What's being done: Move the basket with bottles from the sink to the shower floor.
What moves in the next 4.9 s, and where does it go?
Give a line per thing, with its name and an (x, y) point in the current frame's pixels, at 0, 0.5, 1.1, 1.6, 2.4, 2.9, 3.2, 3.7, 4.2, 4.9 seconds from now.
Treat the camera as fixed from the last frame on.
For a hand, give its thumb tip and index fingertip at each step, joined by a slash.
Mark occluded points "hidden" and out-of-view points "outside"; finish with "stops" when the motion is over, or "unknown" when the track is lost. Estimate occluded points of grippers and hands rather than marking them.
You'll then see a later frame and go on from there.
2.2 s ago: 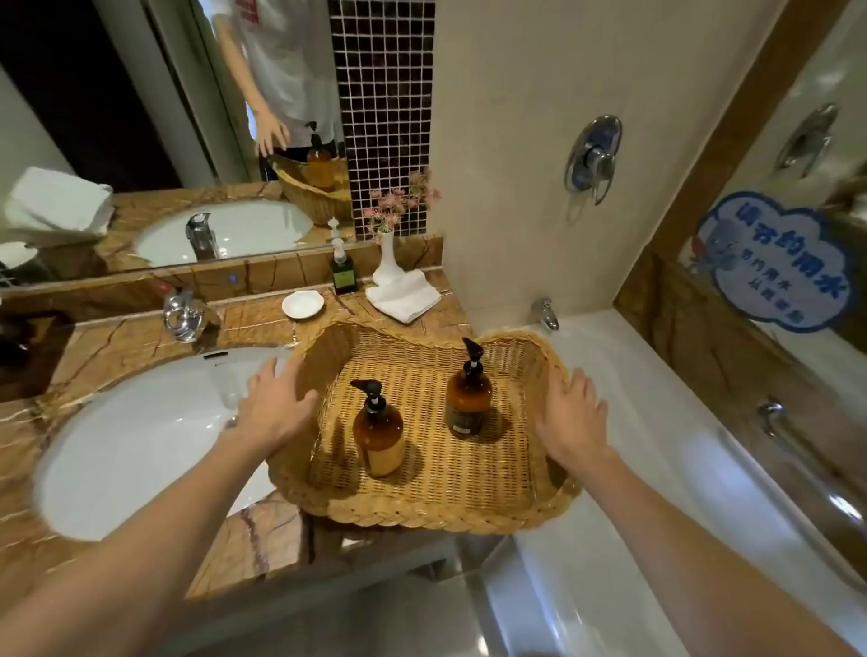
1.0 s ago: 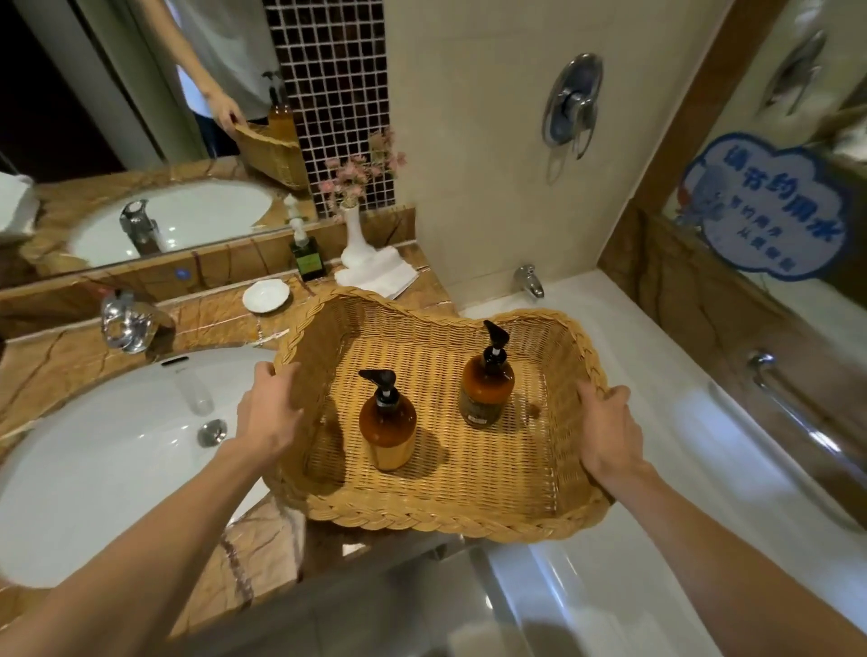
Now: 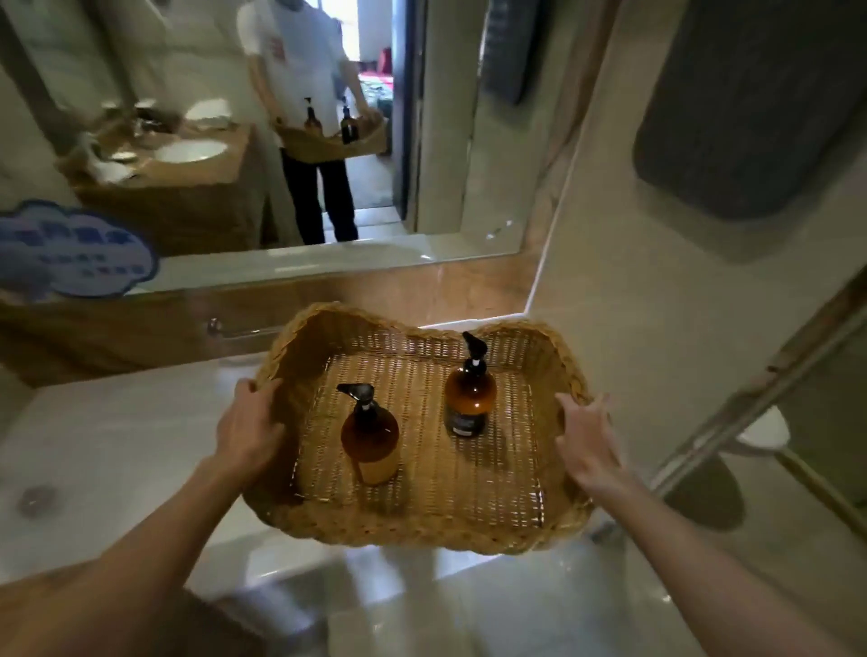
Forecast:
woven wicker basket: (420, 431) (776, 516) outside outside outside outside outside outside outside outside
amber pump bottle with yellow label: (371, 440) (714, 491) outside outside outside outside outside outside outside outside
amber pump bottle with black label: (470, 396) (859, 516) outside outside outside outside outside outside outside outside
left hand: (276, 417)/(281, 379) (626, 420)/(634, 400) outside outside outside outside outside outside outside outside
right hand: (568, 430)/(560, 397) outside outside outside outside outside outside outside outside outside

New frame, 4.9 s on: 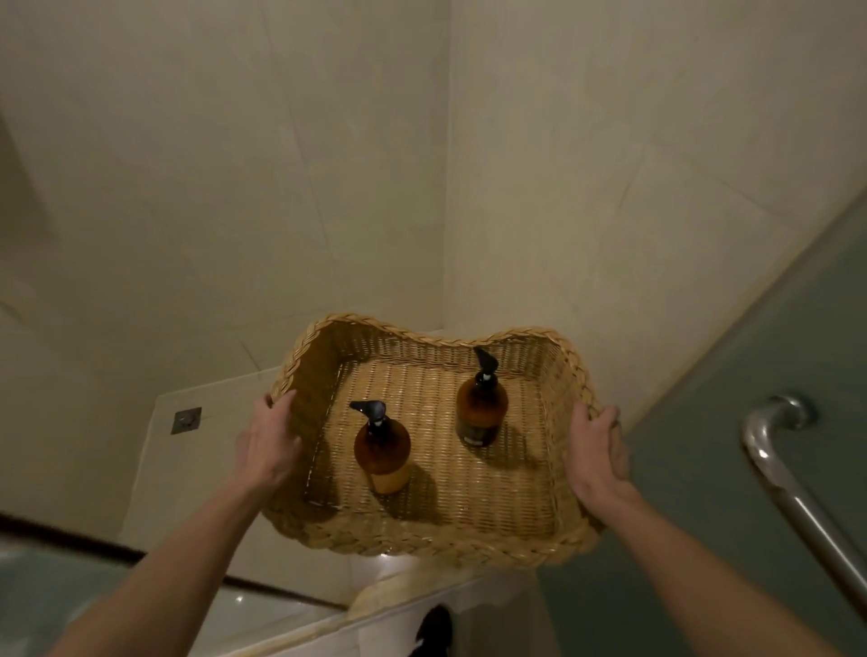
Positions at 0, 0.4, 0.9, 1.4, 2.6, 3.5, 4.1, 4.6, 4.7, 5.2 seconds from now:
woven wicker basket: (432, 442) (422, 379) (391, 329) (336, 281) (225, 275) (139, 336) (171, 368) (183, 422) (191, 434) (219, 475)
amber pump bottle with yellow label: (383, 452) (377, 386) (349, 337) (304, 287) (202, 285) (141, 352) (184, 382) (199, 435) (208, 446) (234, 486)
amber pump bottle with black label: (481, 406) (465, 346) (426, 296) (361, 256) (234, 251) (124, 317) (141, 356) (157, 408) (167, 420) (197, 465)
left hand: (291, 428)/(290, 385) (296, 372)/(293, 335) (269, 334)/(263, 302) (226, 304)/(214, 276) (130, 336)/(97, 319) (111, 419)/(54, 430) (194, 434)/(148, 459) (211, 487)/(172, 509) (221, 497)/(184, 518) (247, 533)/(219, 553)
right hand: (577, 443)/(585, 416) (551, 367)/(554, 349) (497, 306)/(503, 286) (421, 245)/(423, 233) (284, 225)/(279, 216) (169, 273)/(143, 269) (154, 310)/(142, 312) (171, 362)/(157, 363) (179, 373)/(166, 375) (204, 421)/(186, 426)

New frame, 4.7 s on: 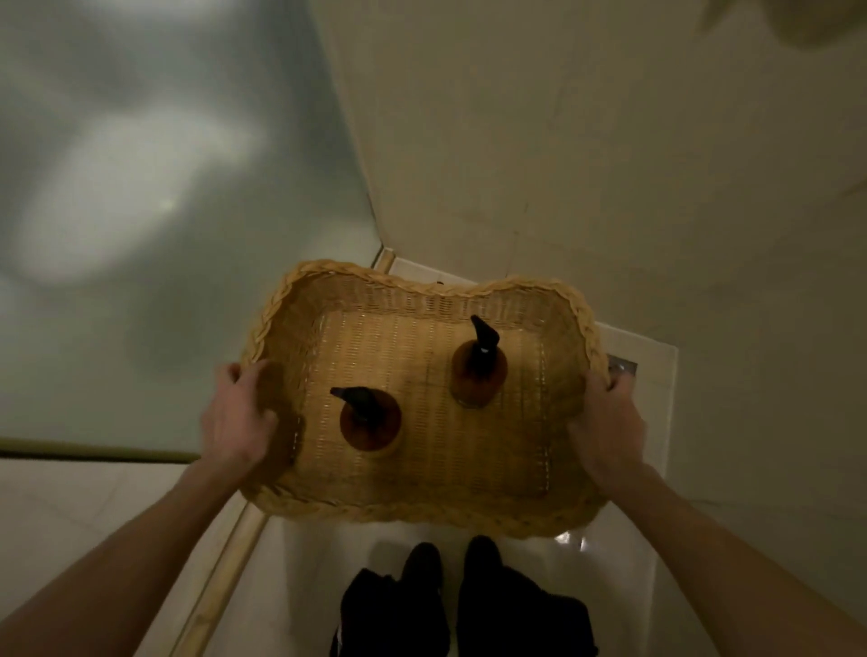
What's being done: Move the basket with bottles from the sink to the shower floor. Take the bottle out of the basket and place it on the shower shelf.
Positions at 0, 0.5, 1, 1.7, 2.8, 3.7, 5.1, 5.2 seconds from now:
woven wicker basket: (424, 398) (437, 404) stops
amber pump bottle with yellow label: (370, 420) (403, 416) (413, 414) (416, 416) (414, 422) (415, 419) (375, 218) (361, 138)
amber pump bottle with black label: (478, 370) (471, 379) (468, 382) (465, 385) (463, 391) (462, 390) (608, 173) (690, 75)
left hand: (267, 414)/(266, 361) (333, 411)/(331, 377) (355, 410)/(352, 381) (363, 412)/(360, 387) (395, 427)/(386, 398) (427, 428)/(417, 408) (432, 260)/(378, 182) (431, 186)/(371, 108)
right hand: (582, 410)/(587, 387) (539, 406)/(542, 381) (525, 403)/(527, 381) (517, 404)/(519, 385) (474, 402)/(484, 370) (454, 400)/(461, 375) (569, 211)/(602, 125) (629, 134)/(675, 13)

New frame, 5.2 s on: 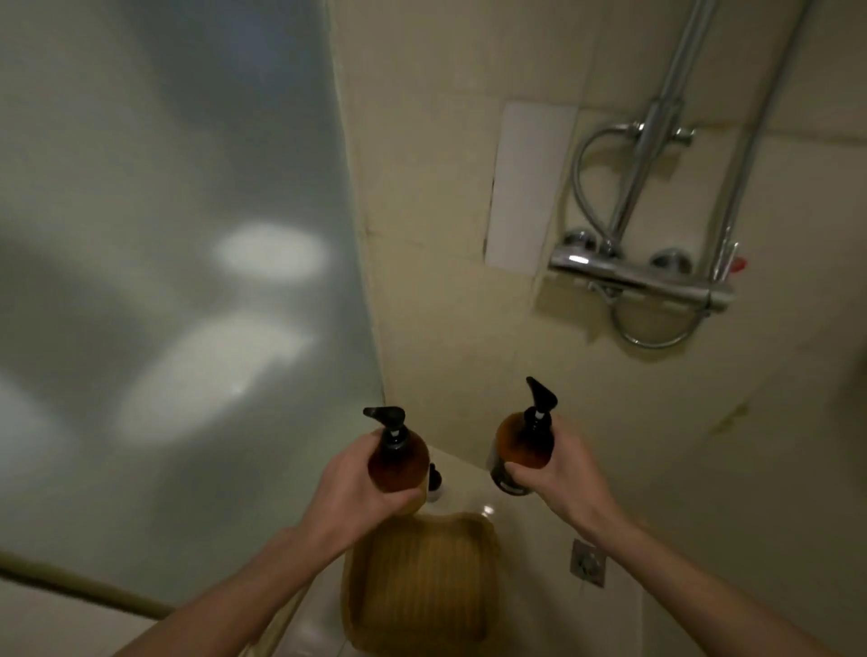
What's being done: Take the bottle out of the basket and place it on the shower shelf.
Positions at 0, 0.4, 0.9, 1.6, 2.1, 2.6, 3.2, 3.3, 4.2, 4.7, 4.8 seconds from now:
amber pump bottle with yellow label: (400, 463) (433, 417) (584, 350) outside outside outside outside outside outside outside outside
amber pump bottle with black label: (523, 447) (604, 428) (779, 412) outside outside outside outside outside outside outside outside
left hand: (424, 493)/(403, 436) (457, 446)/(435, 374) (613, 381)/(596, 298) outside outside outside outside outside outside outside outside
right hand: (502, 467)/(518, 421) (572, 443)/(599, 383) (731, 423)/(775, 355) unknown

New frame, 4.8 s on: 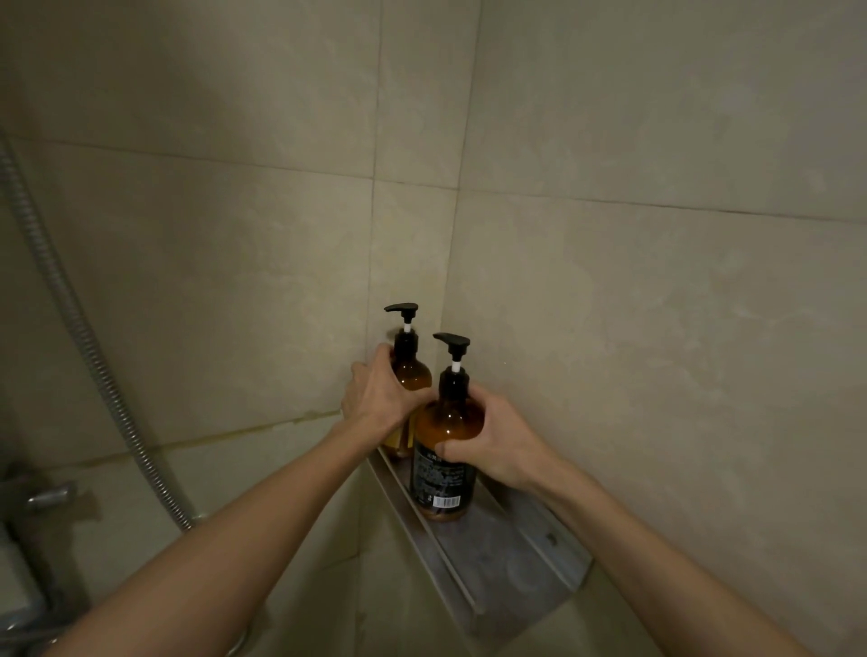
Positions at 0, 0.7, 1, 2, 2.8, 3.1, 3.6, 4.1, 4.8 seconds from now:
left hand: (443, 389)/(396, 354) (350, 384)/(334, 343) (193, 449)/(187, 415) outside outside outside outside outside outside/(37, 635)
right hand: (433, 452)/(429, 395) (456, 403)/(485, 364) (299, 500)/(313, 436) outside outside outside outside outside outside

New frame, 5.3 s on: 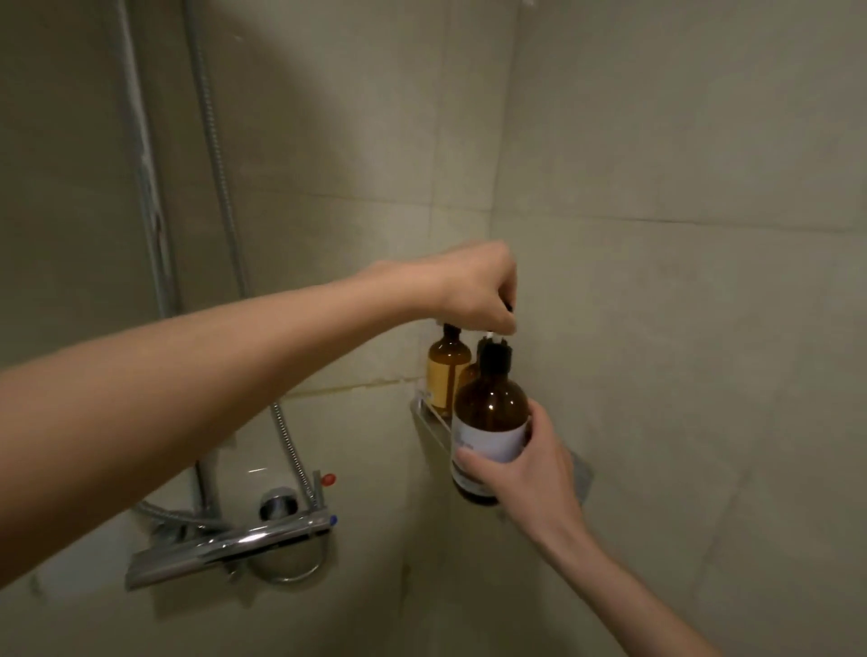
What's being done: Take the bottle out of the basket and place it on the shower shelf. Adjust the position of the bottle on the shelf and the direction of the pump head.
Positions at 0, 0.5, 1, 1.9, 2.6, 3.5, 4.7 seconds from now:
amber pump bottle with white label: (490, 431) (535, 422) (523, 432) stops
left hand: (518, 323)/(509, 322) (558, 332)/(551, 331) (548, 344)/(539, 341) (565, 307)/(547, 290) (448, 370)/(421, 339) (461, 374)/(437, 349) (435, 367)/(426, 339)
right hand: (450, 457)/(503, 391) (502, 445)/(541, 395) (497, 451)/(532, 406) (501, 439)/(543, 388) (463, 294)/(450, 281) (456, 301)/(446, 295) (463, 302)/(446, 300)

